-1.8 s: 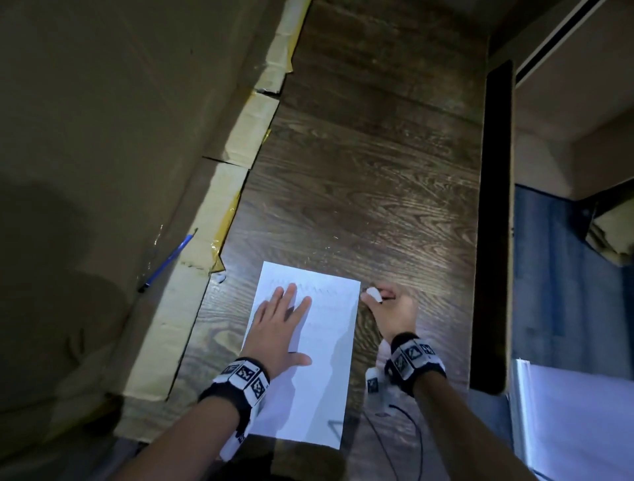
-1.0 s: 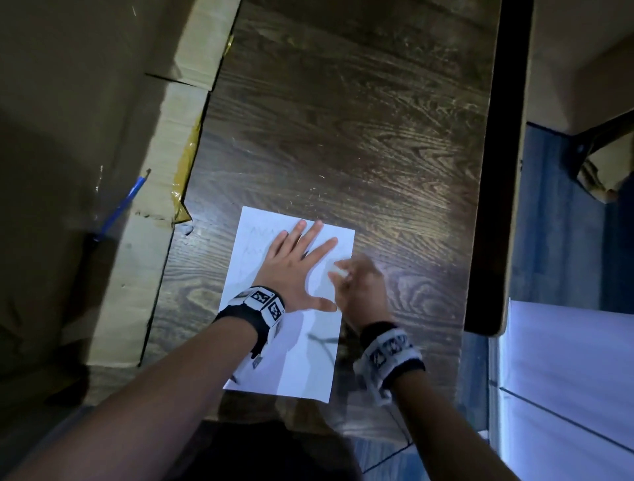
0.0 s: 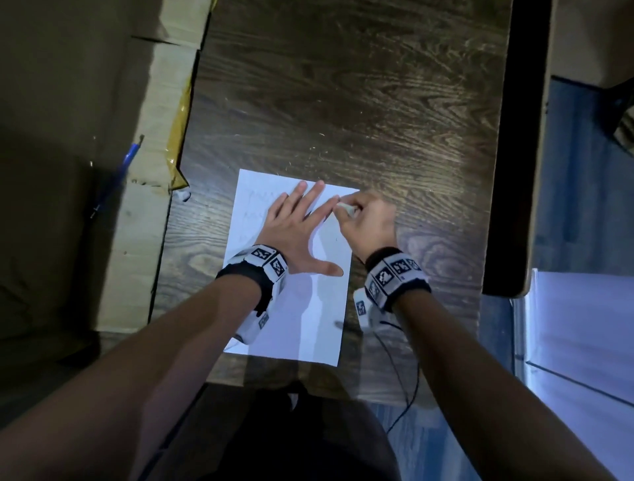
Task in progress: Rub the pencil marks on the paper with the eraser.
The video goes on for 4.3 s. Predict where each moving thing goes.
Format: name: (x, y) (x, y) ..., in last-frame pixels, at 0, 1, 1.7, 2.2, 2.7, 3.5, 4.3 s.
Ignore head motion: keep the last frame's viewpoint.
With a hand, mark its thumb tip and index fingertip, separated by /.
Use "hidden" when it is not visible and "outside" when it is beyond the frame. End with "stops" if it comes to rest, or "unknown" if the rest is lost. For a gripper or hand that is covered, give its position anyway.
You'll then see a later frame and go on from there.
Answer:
white eraser: (346, 208) (335, 257) (332, 255) (336, 216) (327, 248) (342, 211) (339, 229)
left hand: (344, 271)/(337, 194) (338, 271)/(334, 193) (337, 266)/(333, 192) (343, 277)/(334, 193) (335, 261)/(332, 192) (346, 277)/(332, 191) (343, 275)/(332, 191)
right hand: (339, 208)/(341, 204) (328, 261)/(336, 264) (324, 257)/(331, 254) (332, 218)/(337, 222) (321, 252)/(328, 247) (334, 213)/(341, 209) (332, 229)/(338, 228)

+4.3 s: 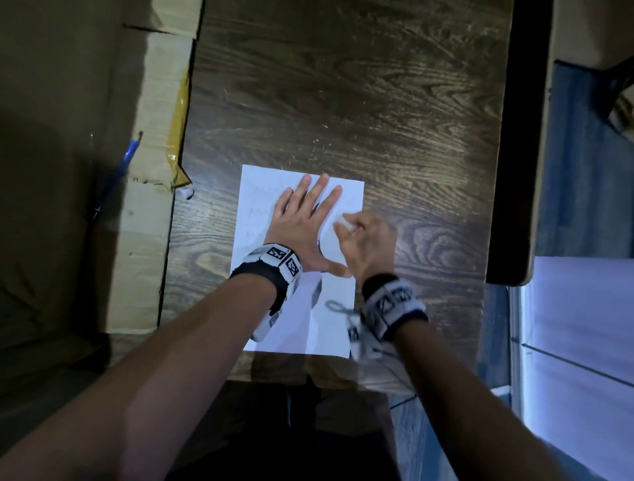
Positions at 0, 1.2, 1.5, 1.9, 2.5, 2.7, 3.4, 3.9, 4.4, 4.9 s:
white eraser: (346, 223) (364, 205) (361, 230) (360, 218) (355, 208) (355, 212) (357, 207) (352, 225) (354, 194) (351, 219)
left hand: (351, 268)/(337, 185) (353, 252)/(353, 185) (358, 243)/(352, 186) (357, 254)/(354, 184) (358, 254)/(352, 183) (358, 254)/(352, 182) (357, 256)/(351, 182) (358, 254)/(351, 182) (358, 257)/(350, 182) (356, 261)/(350, 181)
right hand: (338, 223)/(344, 222) (360, 209)/(359, 203) (358, 232)/(358, 224) (348, 223)/(356, 210) (356, 214)/(366, 227) (357, 217)/(364, 229) (358, 213)/(365, 227) (353, 232)/(358, 241) (358, 200)/(363, 212) (356, 226)/(358, 236)

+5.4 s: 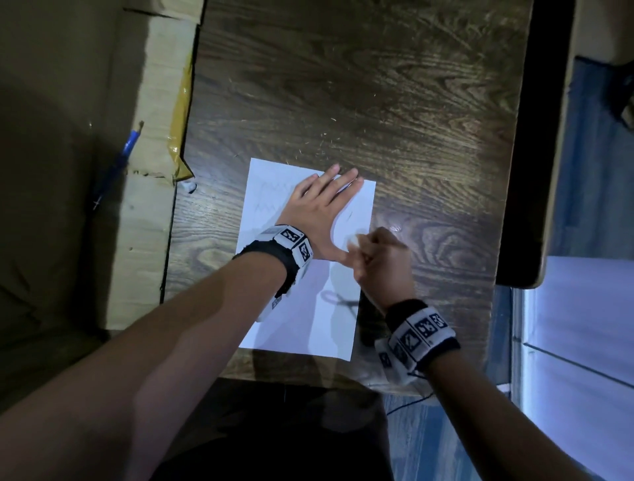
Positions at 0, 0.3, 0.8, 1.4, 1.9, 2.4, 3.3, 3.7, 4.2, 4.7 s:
white paper sheet: (302, 258) (301, 258) (287, 234) stops
white eraser: (354, 241) (361, 199) (353, 285) (361, 240) (357, 255) (356, 239) (359, 229) (360, 243) (359, 217) (360, 203)
left hand: (361, 259)/(358, 178) (365, 264)/(357, 177) (307, 271)/(322, 193) (362, 277)/(349, 188) stops
right hand: (358, 250)/(358, 257) (364, 205)/(369, 220) (351, 289)/(362, 305) (364, 246)/(365, 241) (360, 264)/(361, 259) (358, 249)/(362, 255) (359, 238)/(364, 246) (360, 248)/(367, 253) (358, 224)/(361, 231) (358, 209)/(361, 214)

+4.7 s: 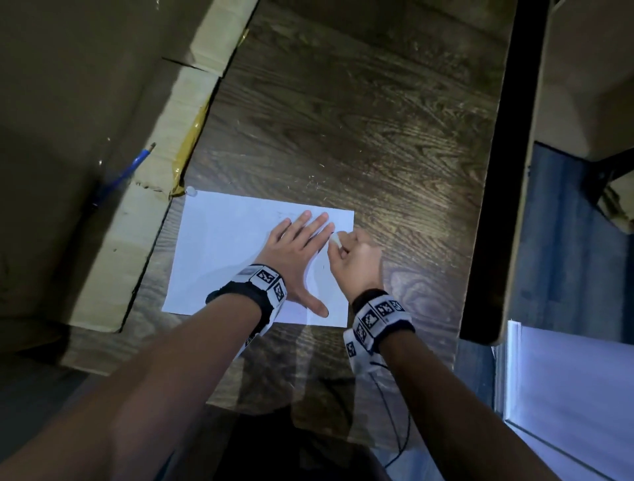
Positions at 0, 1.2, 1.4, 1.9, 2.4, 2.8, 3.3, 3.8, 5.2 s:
white eraser: (336, 240) (330, 261) (331, 270) (324, 291) (338, 289) (342, 278) (332, 261) (336, 233) (338, 244)
left hand: (331, 310)/(330, 222) (331, 310)/(330, 222) (331, 311)/(330, 223) (329, 309)/(329, 223) (333, 309)/(328, 226) (347, 283)/(338, 223) (336, 275)/(331, 210) (348, 285)/(332, 210) (345, 283)/(329, 208)
right hand: (333, 245)/(336, 250) (329, 265)/(333, 269) (328, 274)/(337, 276) (324, 301)/(329, 303) (337, 292)/(347, 307) (341, 279)/(345, 295) (333, 267)/(345, 280) (336, 238)/(347, 251) (337, 246)/(347, 262)

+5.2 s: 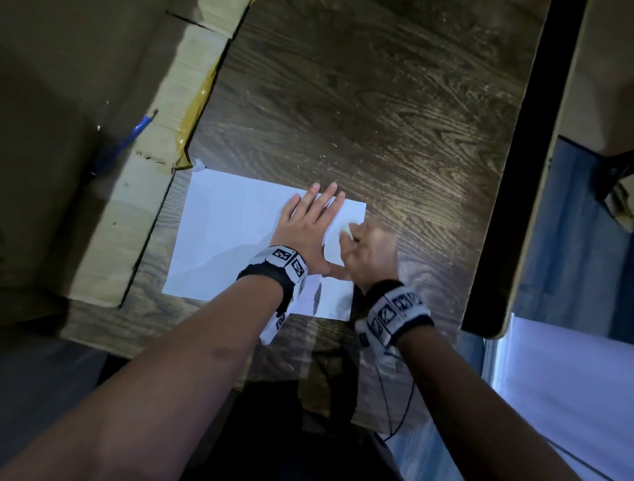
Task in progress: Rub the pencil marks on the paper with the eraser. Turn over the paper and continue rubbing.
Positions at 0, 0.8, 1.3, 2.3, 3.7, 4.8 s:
white paper sheet: (268, 245) (269, 245) (285, 275) (333, 285) (334, 281) (335, 275)
white eraser: (347, 230) (344, 241) (357, 270) hidden (294, 247) (303, 214)
left hand: (351, 270)/(340, 192) (337, 227)/(300, 188) (304, 219)/(276, 202) (305, 291)/(299, 204) (305, 291)/(298, 201) (311, 287)/(297, 198)
right hand: (346, 232)/(355, 249) (342, 242)/(347, 244) (356, 274)/(355, 267) (293, 243)/(303, 253) (295, 249)/(306, 261) (300, 216)/(311, 232)

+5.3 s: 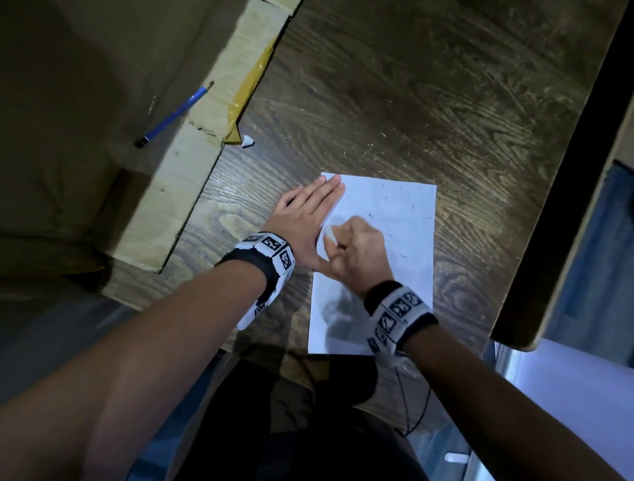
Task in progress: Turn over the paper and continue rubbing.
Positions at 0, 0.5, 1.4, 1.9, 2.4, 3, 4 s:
white paper sheet: (374, 265) (385, 276) (396, 284) (400, 279) (401, 276) (402, 275) (411, 277)
white eraser: (330, 233) (371, 251) (381, 252) (356, 249) (391, 225) (362, 238) (384, 266)
left hand: (342, 267)/(338, 183) (349, 203)/(333, 169) (356, 254)/(365, 230) (364, 293)/(367, 210) (367, 292)/(368, 207) (368, 292)/(369, 208) (348, 283)/(336, 281)
right hand: (329, 241)/(341, 252) (369, 254)/(366, 258) (383, 256)/(379, 255) (353, 253)/(354, 246) (391, 226)/(395, 235) (363, 241)/(368, 246) (383, 268)/(384, 263)

